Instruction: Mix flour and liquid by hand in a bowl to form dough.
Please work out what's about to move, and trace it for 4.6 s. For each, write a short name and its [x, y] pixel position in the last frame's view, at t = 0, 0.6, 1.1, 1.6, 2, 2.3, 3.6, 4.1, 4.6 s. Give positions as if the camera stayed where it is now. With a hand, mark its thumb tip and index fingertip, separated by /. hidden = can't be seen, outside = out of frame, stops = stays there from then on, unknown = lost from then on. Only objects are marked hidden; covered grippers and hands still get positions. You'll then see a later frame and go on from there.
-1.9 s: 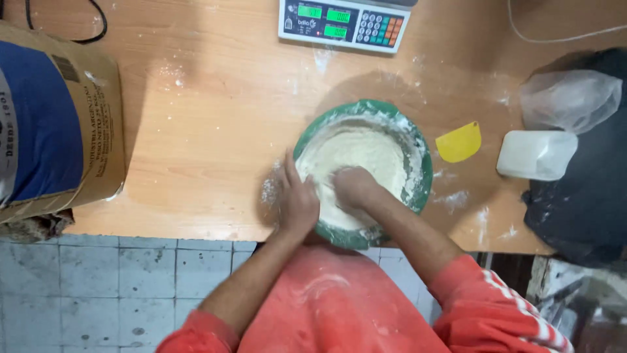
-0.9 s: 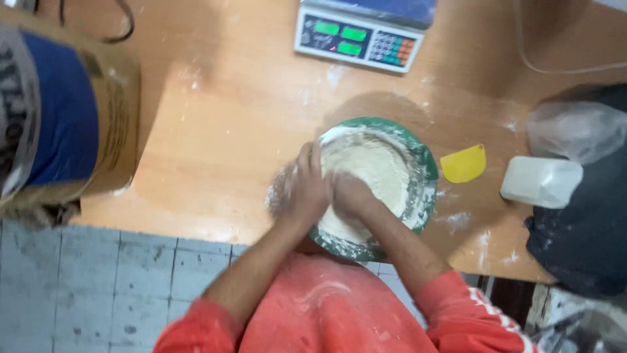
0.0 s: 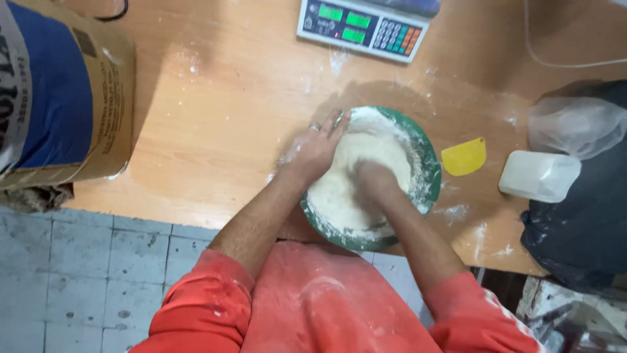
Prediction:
green plastic mixing bowl: [370, 178] [369, 174] [372, 168] [373, 168] [379, 164] [380, 173] [378, 164] [377, 158] [377, 154]
white flour dough: [362, 180] [363, 173] [363, 171] [364, 170] [367, 166] [365, 173] [361, 167] [361, 161] [360, 157]
left hand: [323, 142]/[344, 110] [326, 140]/[344, 106] [326, 137]/[342, 105] [325, 140]/[343, 106] [321, 140]/[343, 104] [322, 138]/[345, 101] [321, 142]/[326, 115] [316, 152]/[314, 122] [316, 156]/[308, 127]
right hand: [355, 191]/[354, 178] [346, 189]/[344, 181] [357, 184]/[353, 165] [345, 167]/[344, 166] [352, 176]/[349, 170] [351, 165]/[347, 158] [361, 183]/[358, 173] [369, 173]/[377, 146] [355, 144]/[354, 141]

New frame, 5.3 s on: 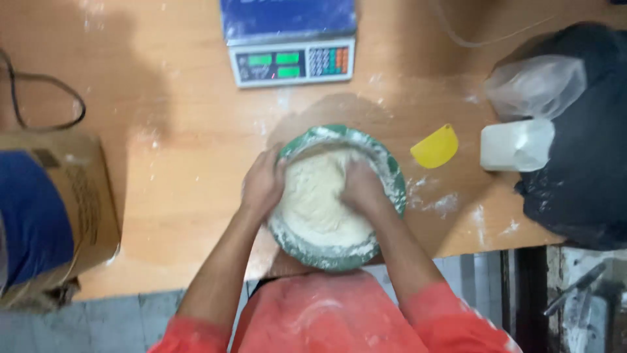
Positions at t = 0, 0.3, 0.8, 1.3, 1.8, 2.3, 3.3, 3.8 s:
green plastic mixing bowl: [336, 197] [334, 197] [342, 187] [342, 190] [334, 189] [336, 197] [339, 180] [332, 188]
white flour dough: [326, 198] [329, 193] [336, 188] [338, 191] [332, 187] [330, 197] [336, 180] [329, 188]
left hand: [280, 160]/[276, 146] [272, 174]/[268, 159] [277, 193]/[269, 182] [278, 196]/[271, 185] [273, 209]/[257, 196] [273, 171]/[269, 154] [278, 169]/[265, 154] [270, 173]/[260, 158]
right hand: [338, 194]/[344, 170] [340, 217]/[337, 202] [339, 192]/[342, 178] [327, 186]/[322, 176] [323, 208]/[319, 201] [341, 222]/[335, 200] [325, 192]/[324, 183] [318, 206]/[318, 193]

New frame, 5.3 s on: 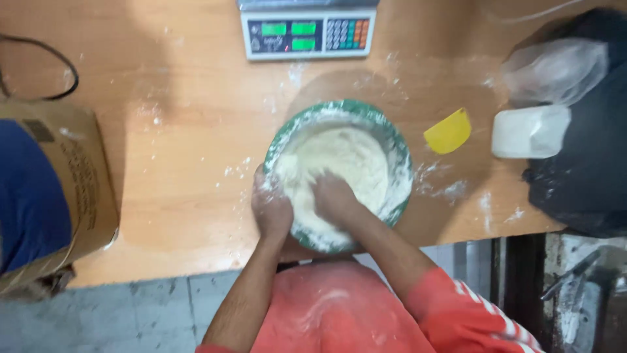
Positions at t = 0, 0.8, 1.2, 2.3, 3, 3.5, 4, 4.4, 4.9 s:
green plastic mixing bowl: [338, 176] [339, 180] [336, 180] [334, 175] [333, 167] [344, 188] [337, 192] [331, 200] [324, 211]
white flour dough: [337, 176] [335, 183] [333, 185] [330, 182] [331, 172] [345, 191] [336, 195] [329, 205] [321, 218]
left hand: [275, 177]/[266, 163] [274, 179]/[265, 163] [272, 181]/[263, 164] [273, 191]/[260, 176] [273, 192]/[256, 173] [283, 170]/[282, 152] [316, 121]/[321, 129] [326, 145]/[334, 136] [338, 152]/[352, 125]
right hand: [319, 198]/[314, 186] [335, 185]/[329, 178] [339, 191]/[325, 178] [333, 192]/[326, 175] [333, 193]/[329, 190] [350, 186]/[344, 175] [322, 192]/[325, 186] [319, 201]/[322, 201] [329, 218]/[333, 213]

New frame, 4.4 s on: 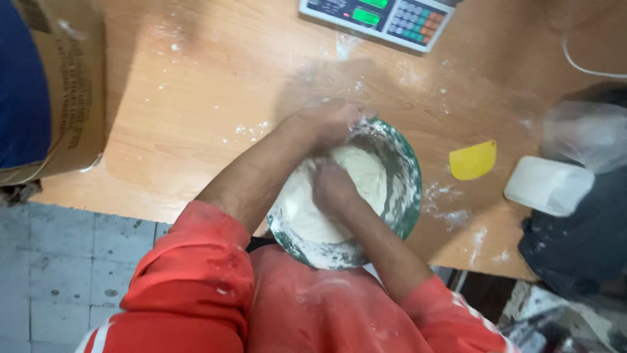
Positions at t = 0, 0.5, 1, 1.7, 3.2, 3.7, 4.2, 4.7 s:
green plastic mixing bowl: [345, 192] [335, 201] [366, 186] [360, 194] [358, 185] [353, 160] [350, 181] [355, 173]
white flour dough: [333, 194] [322, 205] [346, 176] [342, 186] [339, 178] [335, 157] [333, 178] [338, 175]
left hand: [359, 133]/[368, 126] [368, 144]/[391, 120] [348, 167]/[336, 107] [349, 170]/[358, 134] [297, 139]/[283, 121] [289, 127]/[278, 104] [328, 110]/[334, 87] [340, 106]/[348, 85]
right hand: [324, 187]/[327, 187] [331, 207]/[335, 204] [356, 210]/[371, 190] [361, 198]/[365, 186] [347, 207]/[364, 180] [334, 166]/[338, 159] [347, 180]/[355, 168] [337, 167]/[338, 150]

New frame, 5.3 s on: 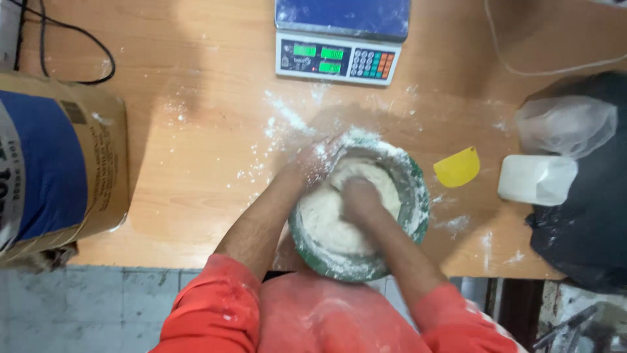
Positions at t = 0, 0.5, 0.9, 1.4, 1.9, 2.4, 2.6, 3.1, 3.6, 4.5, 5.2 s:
green plastic mixing bowl: [359, 211] [355, 209] [349, 211] [361, 215] [356, 212] [349, 214] [355, 204] [351, 211] [348, 212] [343, 229] [340, 218]
white flour dough: [349, 210] [344, 206] [337, 210] [350, 215] [346, 214] [341, 215] [345, 207] [345, 211] [342, 216] [331, 224] [335, 224]
left hand: [333, 156]/[337, 136] [299, 201]/[290, 178] [300, 181]/[299, 150] [308, 182]/[317, 154] [323, 175]/[332, 142] [332, 167]/[339, 137] [332, 156]/[337, 131] [297, 180]/[298, 147] [322, 161]/[345, 134] [295, 224]/[281, 204] [309, 187]/[328, 143]
right hand: [343, 211]/[346, 198] [351, 211]/[371, 202] [355, 222]/[356, 214] [346, 207]/[347, 204] [336, 218]/[336, 215] [342, 227]/[345, 226] [366, 223]/[371, 213] [338, 222]/[342, 216] [352, 222]/[353, 217] [333, 225]/[346, 210] [340, 238]/[343, 235]

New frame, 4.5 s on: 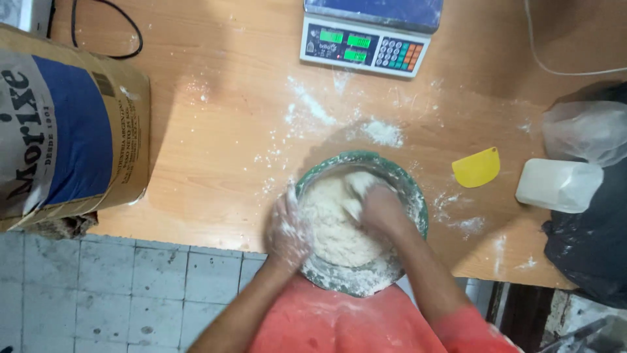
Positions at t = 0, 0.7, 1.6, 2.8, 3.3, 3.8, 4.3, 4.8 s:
green plastic mixing bowl: [359, 224] [353, 211] [364, 213] [364, 229] [375, 207] stops
white flour dough: [344, 218] [347, 218] [355, 213] [358, 220] [359, 196] [368, 197] [354, 195] [351, 199]
left hand: [310, 213]/[297, 192] [326, 177]/[351, 135] [303, 190]/[299, 160] [316, 199]/[310, 170] [400, 216]/[397, 197] [383, 188]/[382, 163] [346, 222]/[356, 201] [337, 196]/[340, 183]
right hand: [346, 219]/[360, 205] [351, 232]/[354, 229] [335, 227]/[337, 217] [350, 245]/[355, 220] [392, 193]/[382, 176] [396, 211]/[403, 194] [375, 174]/[380, 177] [379, 171]/[367, 165]

